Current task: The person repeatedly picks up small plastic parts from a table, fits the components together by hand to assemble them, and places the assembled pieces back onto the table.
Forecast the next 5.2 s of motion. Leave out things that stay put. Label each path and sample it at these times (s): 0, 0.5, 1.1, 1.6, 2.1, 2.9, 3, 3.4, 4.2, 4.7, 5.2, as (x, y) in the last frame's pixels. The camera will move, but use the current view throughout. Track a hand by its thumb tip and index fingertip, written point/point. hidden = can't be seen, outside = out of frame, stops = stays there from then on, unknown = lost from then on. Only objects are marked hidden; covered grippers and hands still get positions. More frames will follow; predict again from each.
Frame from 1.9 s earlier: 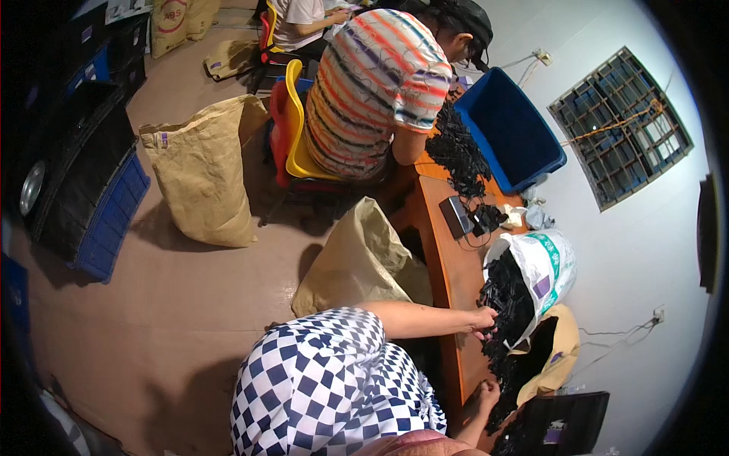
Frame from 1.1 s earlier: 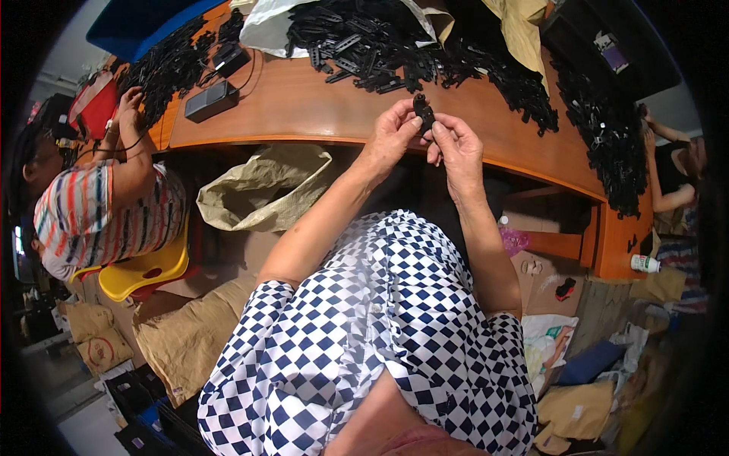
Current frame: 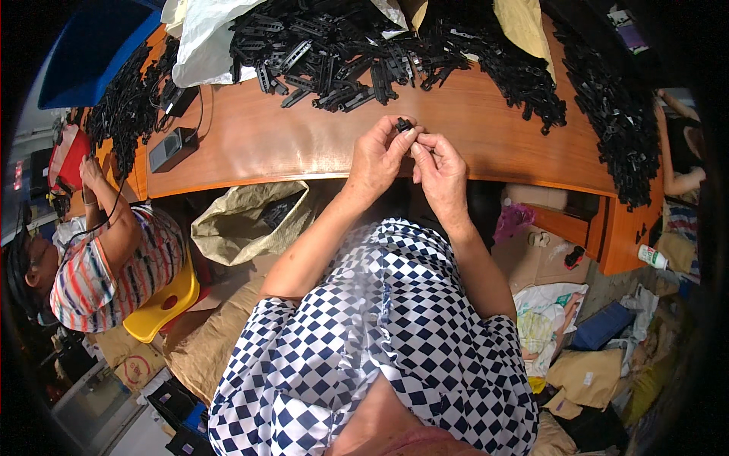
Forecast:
black plastic slotted housing: hidden hidden hidden (382, 77) (394, 85) (400, 81) (406, 86) (417, 96) (408, 117) (401, 128) (410, 135)
thin black plastic lever: hidden hidden hidden hidden (469, 107) (432, 103) (423, 102) (425, 109) (418, 127) (412, 138) (420, 144)
left hand: (411, 132)/(411, 125) (406, 124)/(414, 117) (370, 68)/(368, 62) (395, 88)/(370, 71) (389, 96)/(379, 73) (407, 102)/(395, 79) (419, 110)/(407, 78) (422, 115)/(415, 85) (420, 125)/(419, 120) (399, 127)/(406, 115) (406, 136)/(416, 122)
right hand: (411, 147)/(411, 143) (405, 149)/(407, 130) (447, 76)/(447, 64) (445, 58)/(438, 44) (476, 108)/(478, 102) (439, 111)/(430, 101) (431, 109)/(422, 99) (431, 111)/(426, 103) (418, 136)/(424, 135) (395, 155)/(413, 132) (410, 151)/(423, 137)

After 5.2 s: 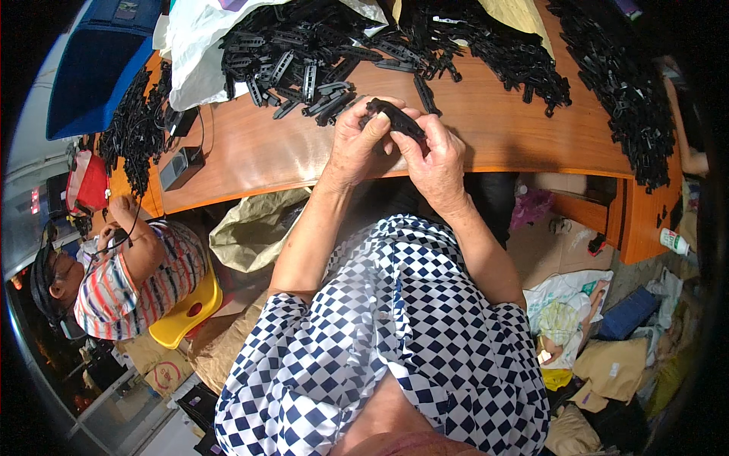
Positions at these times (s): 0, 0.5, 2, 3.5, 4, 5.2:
black plastic slotted housing: (394, 117) (317, 151) hidden hidden hidden hidden
thin black plastic lever: (404, 124) (323, 154) hidden hidden hidden hidden
black plastic slotted housing: (426, 95) (426, 95) (385, 128) (367, 163) (371, 185) hidden
thin black plastic lever: hidden hidden (413, 128) (391, 163) (392, 180) hidden
left hand: (388, 118)/(399, 104) (328, 153)/(335, 142) (384, 119)/(384, 114) (386, 155)/(390, 142) (380, 179)/(386, 164) (335, 93)/(329, 88)
right hand: (396, 133)/(408, 118) (370, 180)/(375, 157) (423, 133)/(410, 123) (391, 174)/(399, 164) (381, 189)/(389, 158) (442, 59)/(439, 48)

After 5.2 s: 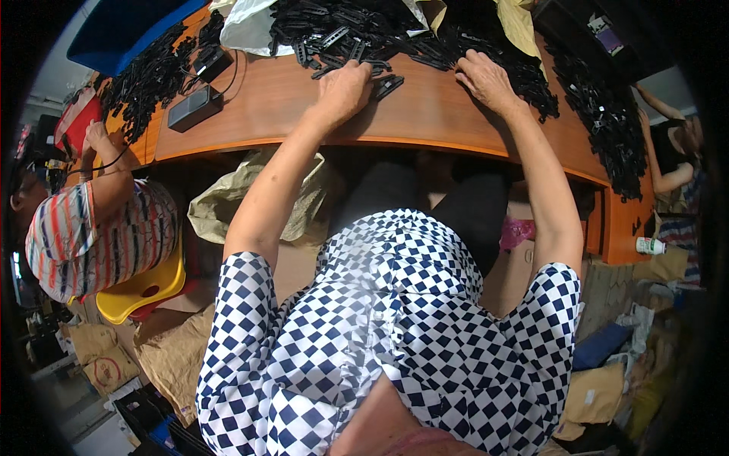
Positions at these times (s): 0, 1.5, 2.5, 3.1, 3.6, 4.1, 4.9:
black plastic slotted housing: (367, 82) (375, 108) (368, 120) (376, 124) (288, 129) hidden hidden
thin black plastic lever: (460, 68) (399, 100) (385, 129) (391, 132) (293, 133) hidden hidden
black plastic slotted housing: (388, 88) (388, 88) (388, 88) (388, 88) (388, 88) (388, 88) (395, 107)
thin black plastic lever: hidden (528, 149) (528, 149) (528, 149) (528, 149) (526, 138) (409, 114)
left hand: (368, 82)/(363, 78) (401, 107)/(398, 100) (370, 118)/(378, 105) (373, 124)/(383, 111) (301, 126)/(303, 122) (346, 101)/(341, 94) (392, 110)/(399, 96)
right hand: (461, 76)/(461, 67) (408, 113)/(409, 106) (371, 142)/(384, 122) (381, 140)/(390, 128) (440, 153)/(445, 136) (529, 143)/(531, 133) (417, 121)/(414, 109)

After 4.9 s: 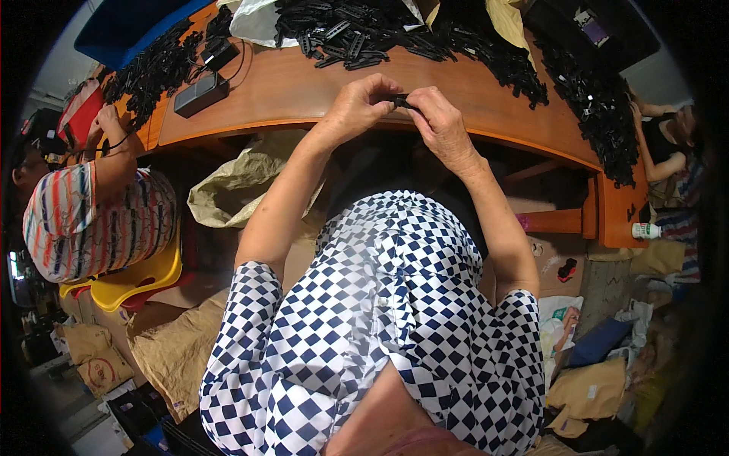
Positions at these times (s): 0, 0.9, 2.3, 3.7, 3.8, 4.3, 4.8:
black plastic slotted housing: (393, 100) (394, 99) (388, 119) hidden hidden hidden hidden
thin black plastic lever: (408, 105) (409, 107) (398, 123) hidden hidden hidden hidden
black plastic slotted housing: hidden hidden hidden (377, 91) (387, 101) (416, 102) (407, 117)
thin black plastic lever: hidden hidden hidden hidden (456, 88) (461, 85) (434, 113)
left hand: (391, 103)/(397, 90) (400, 100)/(402, 93) (382, 108)/(394, 106) (376, 95)/(374, 90) (386, 100)/(384, 94) (414, 105)/(410, 91) (407, 104)/(413, 100)
right hand: (414, 112)/(412, 101) (409, 114)/(417, 98) (388, 133)/(390, 124) (470, 96)/(472, 91) (455, 94)/(460, 87) (457, 90)/(461, 83) (443, 119)/(442, 108)

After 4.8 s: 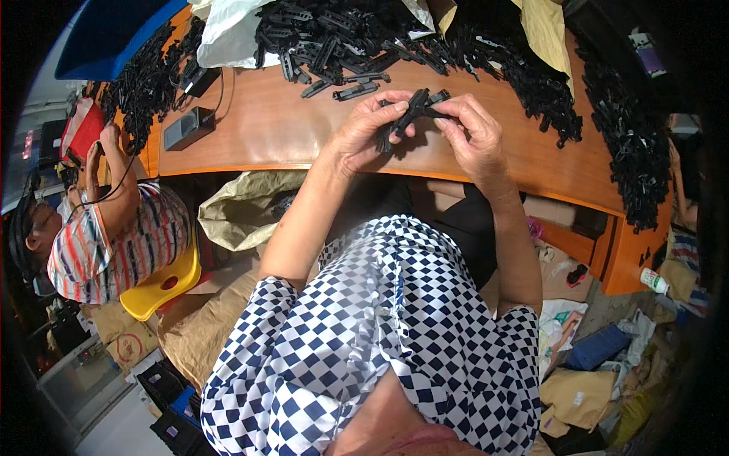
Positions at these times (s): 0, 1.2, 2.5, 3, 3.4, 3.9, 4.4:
black plastic slotted housing: (404, 116) (391, 110) (407, 116) (393, 127) hidden hidden hidden
thin black plastic lever: (434, 113) (420, 115) (417, 125) (404, 135) hidden hidden hidden
black plastic slotted housing: (434, 99) (434, 99) (434, 99) (434, 99) (434, 99) (434, 99) (418, 96)
pile of thin black plastic levers: (538, 87) (538, 87) (538, 87) (538, 87) (535, 90) (475, 77) (468, 74)
left hand: (403, 104)/(411, 96) (412, 106)/(412, 95) (402, 114)/(411, 101) (386, 122)/(393, 115) (242, 189)/(241, 184) (242, 186)/(238, 180) (410, 104)/(404, 92)
right hand: (444, 119)/(442, 107) (419, 124)/(426, 110) (402, 137)/(416, 126) (394, 149)/(403, 128) (564, 107)/(579, 108) (490, 69)/(505, 63) (470, 46)/(477, 33)

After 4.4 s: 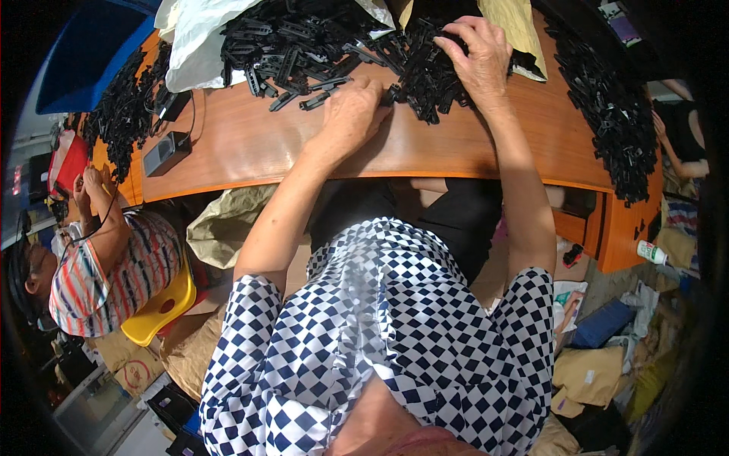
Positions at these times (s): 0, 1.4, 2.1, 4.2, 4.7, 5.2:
black plastic slotted housing: (388, 97) (354, 95) (365, 99) (328, 143) hidden hidden
thin black plastic lever: hidden (379, 105) (383, 108) (338, 149) hidden hidden
thin black plastic lever: hidden hidden hidden hidden (423, 98) (391, 72)
left hand: (385, 104)/(378, 93) (382, 110)/(369, 87) (377, 100)/(381, 92) (342, 137)/(351, 140) (310, 107)/(305, 98) (319, 110)/(313, 105)
right hand: (440, 39)/(447, 25) (382, 110)/(380, 101) (387, 118)/(387, 111) (382, 166)/(390, 155) (429, 103)/(424, 92) (391, 82)/(390, 67)

